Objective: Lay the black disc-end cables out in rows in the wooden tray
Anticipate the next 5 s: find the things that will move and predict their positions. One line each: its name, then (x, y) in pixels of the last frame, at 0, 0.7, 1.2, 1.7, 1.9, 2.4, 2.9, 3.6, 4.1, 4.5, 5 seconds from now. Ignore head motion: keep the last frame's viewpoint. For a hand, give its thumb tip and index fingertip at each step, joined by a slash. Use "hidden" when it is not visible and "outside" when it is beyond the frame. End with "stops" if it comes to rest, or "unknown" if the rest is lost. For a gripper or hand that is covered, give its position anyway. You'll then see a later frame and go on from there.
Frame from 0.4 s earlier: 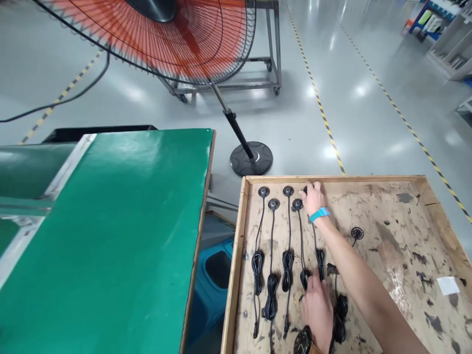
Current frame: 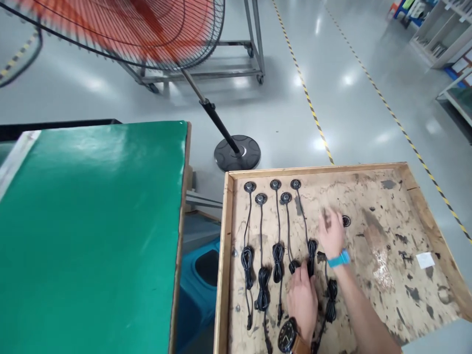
black disc-end cable: (248, 264) (248, 264) (248, 264) (248, 264) (248, 264) (250, 266) (245, 265) (237, 270) stops
black disc-end cable: (294, 269) (294, 269) (294, 269) (294, 269) (294, 269) (294, 269) (294, 269) (294, 269) (294, 269) (294, 269) (297, 282)
black disc-end cable: (331, 299) (337, 294) (349, 275) (326, 265) (326, 266) (322, 276) stops
left hand: (307, 277)/(305, 262) (353, 238)/(344, 222) (332, 199)/(331, 192) (309, 198)/(312, 191) (300, 196)/(305, 187) (270, 194)/(265, 180) (256, 200)/(249, 181) (259, 224)/(257, 200) (262, 281)/(260, 259) (277, 287)/(281, 259) (278, 282)/(277, 262)
right hand: (322, 216)/(326, 207) (333, 293)/(340, 281) (345, 275)/(346, 267) (327, 269)/(327, 259) (325, 269)/(324, 260) (310, 236)/(313, 225) (273, 201)/(276, 184) (288, 237)/(295, 221) (274, 282)/(280, 259) (290, 243)/(295, 227) (276, 221)/(279, 206)

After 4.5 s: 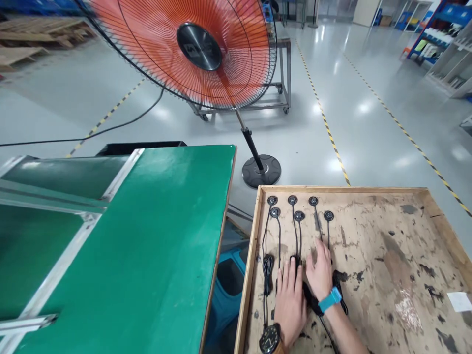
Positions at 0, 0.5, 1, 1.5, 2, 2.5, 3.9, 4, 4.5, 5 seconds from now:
black disc-end cable: (295, 265) (292, 268) (292, 270) (286, 267) (286, 265) (285, 264) (296, 272) stops
black disc-end cable: (312, 299) (314, 297) (308, 295) (304, 295) (301, 288) (300, 288) (303, 301) stops
black disc-end cable: (330, 277) (330, 277) (330, 277) (330, 277) (330, 277) (330, 277) (328, 272) (327, 269) (319, 272) (320, 274)
black disc-end cable: (340, 295) (340, 295) (340, 295) (340, 295) hidden hidden (335, 286) (335, 284) (336, 285) (338, 295)
left hand: (297, 293)/(303, 265) (298, 289)/(298, 269) (290, 277)/(287, 262) (287, 263)/(282, 256) (303, 288)/(298, 265) (304, 287)/(297, 264) (317, 216)/(318, 204) (314, 216)/(316, 204) (314, 217)/(316, 204) (330, 217)/(332, 214)
right hand: (311, 252)/(315, 238) (298, 231)/(301, 218) (309, 290)/(309, 278) (305, 298)/(305, 282) (291, 213)/(298, 199) (285, 210)/(291, 194) (325, 277)/(332, 271) (327, 272)/(332, 269) (330, 279)/(336, 271) (337, 303)/(338, 291)

